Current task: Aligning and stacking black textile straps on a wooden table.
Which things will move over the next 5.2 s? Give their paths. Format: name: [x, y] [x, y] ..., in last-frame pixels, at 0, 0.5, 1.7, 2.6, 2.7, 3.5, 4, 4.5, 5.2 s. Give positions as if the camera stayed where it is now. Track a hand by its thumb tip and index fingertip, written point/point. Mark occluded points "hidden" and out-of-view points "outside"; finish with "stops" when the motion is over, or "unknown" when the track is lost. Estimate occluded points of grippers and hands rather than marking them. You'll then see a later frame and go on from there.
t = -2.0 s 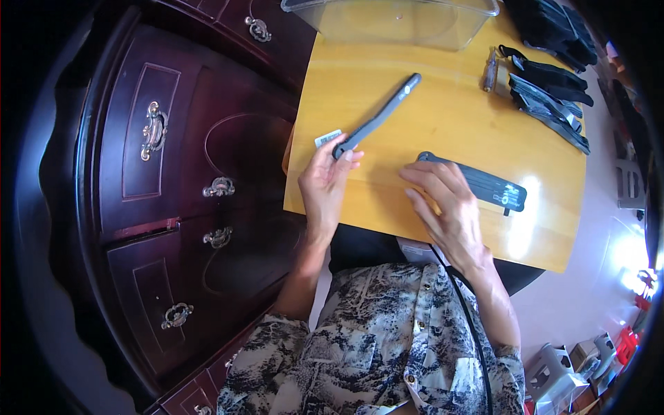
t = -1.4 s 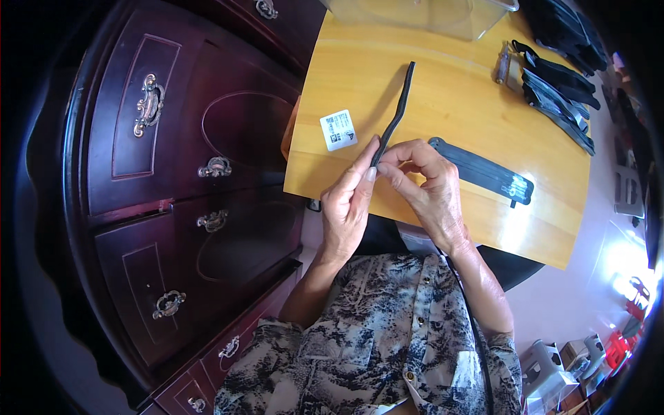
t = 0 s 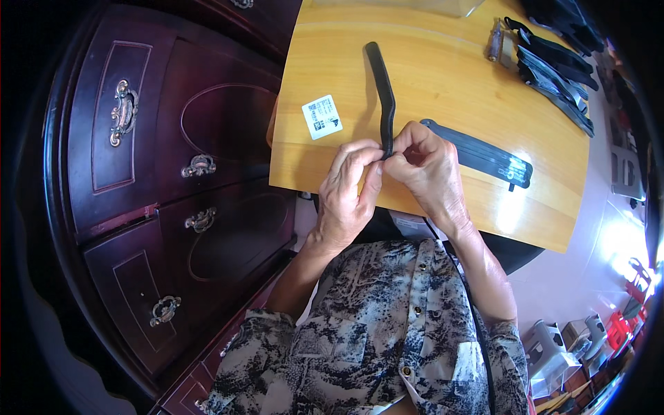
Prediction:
thin bundle of black straps: [387, 102] [384, 93] [382, 88] [390, 87] [394, 88] [408, 99] [394, 99] [396, 107] [371, 108]
left hand: [379, 166]/[377, 153] [371, 152]/[366, 142] [373, 151]/[371, 140] [374, 151]/[371, 133] [373, 152]/[368, 134] [364, 145]/[360, 134] [361, 154]/[354, 145] [330, 151]/[344, 143] [339, 158]/[339, 160]
right hand: [390, 159]/[402, 159] [384, 150]/[390, 145] [384, 147]/[393, 144] [386, 147]/[402, 152] [383, 150]/[399, 152] [367, 145]/[388, 151] [369, 160]/[382, 156] [394, 149]/[398, 175] [353, 183]/[350, 159]

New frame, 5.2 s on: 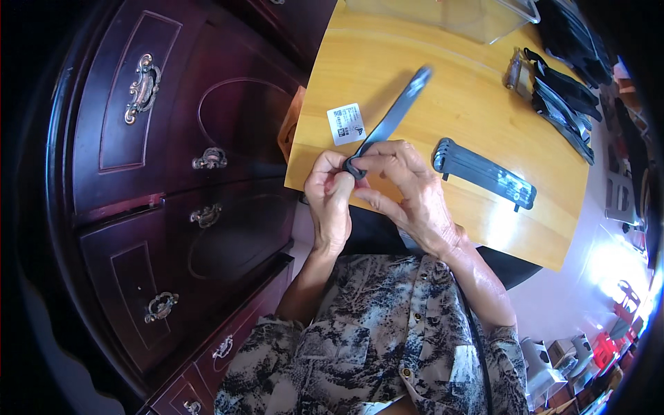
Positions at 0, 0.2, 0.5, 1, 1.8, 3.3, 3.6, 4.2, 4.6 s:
thin bundle of black straps: [389, 122] [389, 123] [372, 111] [401, 140] [409, 123] [411, 86] [390, 80] stops
black strap with logo: hidden hidden hidden hidden hidden [583, 176] [547, 201] [452, 205] [453, 197]
left hand: [351, 167]/[352, 168] [352, 175]/[357, 170] [373, 163]/[371, 161] [367, 195]/[369, 196] [382, 189]/[382, 181] [388, 111]/[393, 112] [340, 94]/[324, 84] [439, 177]/[444, 165] [422, 172]/[426, 161]
right hand: [365, 192]/[365, 168] [371, 178]/[372, 164] [382, 161]/[385, 156] [431, 90]/[423, 100] [399, 191]/[392, 144] [612, 151]/[588, 133] [555, 181]/[534, 169] [451, 224]/[466, 207] [497, 223]/[497, 223]

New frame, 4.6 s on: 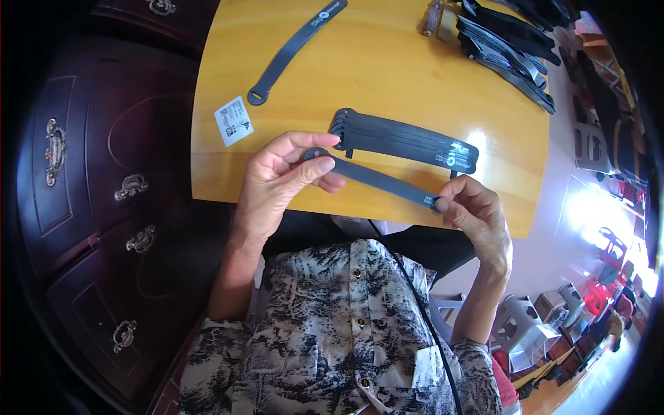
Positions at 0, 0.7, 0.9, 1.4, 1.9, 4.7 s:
black strap with logo: [376, 179] [401, 180] [401, 181] [402, 168] stops
left hand: [327, 158]/[334, 144] [329, 169]/[336, 164] [321, 174]/[329, 167] [319, 160]/[323, 156] [324, 162]/[321, 158] [317, 155]/[307, 162]
right hand: [441, 202]/[442, 201] [472, 192]/[466, 185] [473, 195]/[474, 194] [482, 186]/[475, 188] [485, 186]/[482, 191] [479, 186]/[477, 194]

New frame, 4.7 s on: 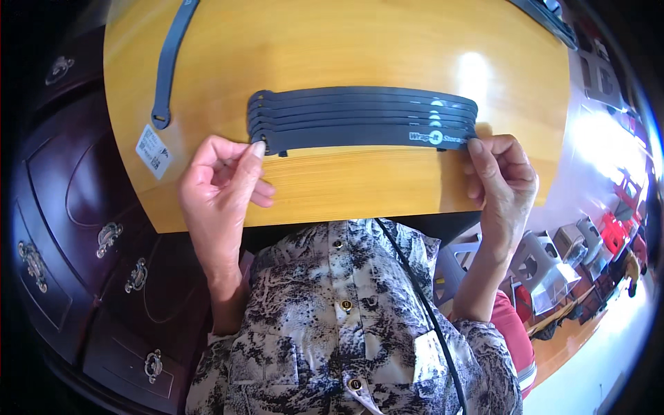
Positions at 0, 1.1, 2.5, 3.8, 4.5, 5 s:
black strap with logo: [363, 136] [377, 132] [371, 125] [360, 116] [366, 112] [366, 112]
left hand: [258, 147]/[249, 158] [263, 142]/[254, 156] [267, 136]/[257, 136] [336, 169]/[321, 93] [361, 83]/[358, 15] [307, 90]/[326, 30]
right hand: [477, 141]/[476, 149] [473, 139]/[476, 150] [469, 125]/[486, 138] [443, 76]/[445, 124] [402, 65]/[411, 16] [408, 55]/[397, 16]

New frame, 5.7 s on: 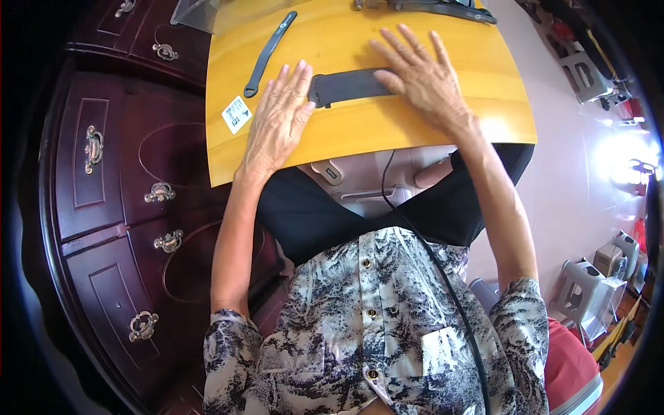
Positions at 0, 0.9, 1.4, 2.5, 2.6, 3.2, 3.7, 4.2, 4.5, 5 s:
thin bundle of black straps: [265, 55] [265, 55] [265, 55] [265, 88] [266, 94] [242, 114] [254, 109] [259, 109] [263, 106] [271, 108]
left hand: [314, 103]/[309, 65] [352, 140]/[345, 91] [380, 119]/[353, 84] [260, 128]/[247, 118] [258, 138]/[250, 128] [261, 172]/[246, 143] [267, 177]/[260, 164] [279, 177]/[269, 163] [283, 174]/[269, 159] [289, 173]/[272, 160]
right hand: [379, 73]/[375, 42] [404, 103]/[401, 69] [424, 92]/[416, 62] [308, 141]/[300, 130] [295, 147]/[285, 134] [269, 163]/[267, 148] [279, 168]/[279, 159] [287, 167]/[292, 160] [289, 163]/[293, 157] [289, 167]/[297, 164]

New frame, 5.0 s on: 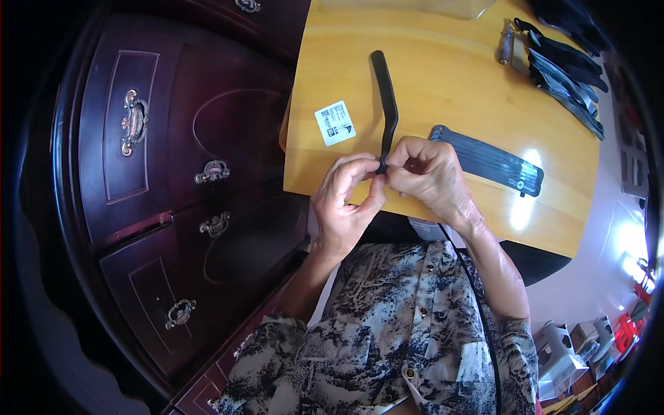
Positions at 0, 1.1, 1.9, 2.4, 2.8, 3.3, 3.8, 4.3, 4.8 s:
thin bundle of black straps: [390, 112] [384, 107] [399, 107] [384, 107] [385, 107] [366, 138] [296, 204] [373, 89] [378, 71]
black strap with logo: hidden hidden hidden hidden hidden hidden [437, 27] [620, 163] [521, 225]
left hand: [382, 178]/[373, 164] [384, 172]/[382, 158] [373, 163]/[369, 152] [367, 161]/[362, 156] [356, 159]/[367, 165] [322, 196]/[331, 199] [259, 282]/[267, 282] [332, 120]/[348, 129] [347, 112]/[347, 95]
right hand: [388, 175]/[395, 174] [388, 166]/[398, 173] [373, 165]/[396, 172] [372, 165]/[402, 166] [362, 194]/[394, 167] [343, 208]/[353, 191] outside unknown

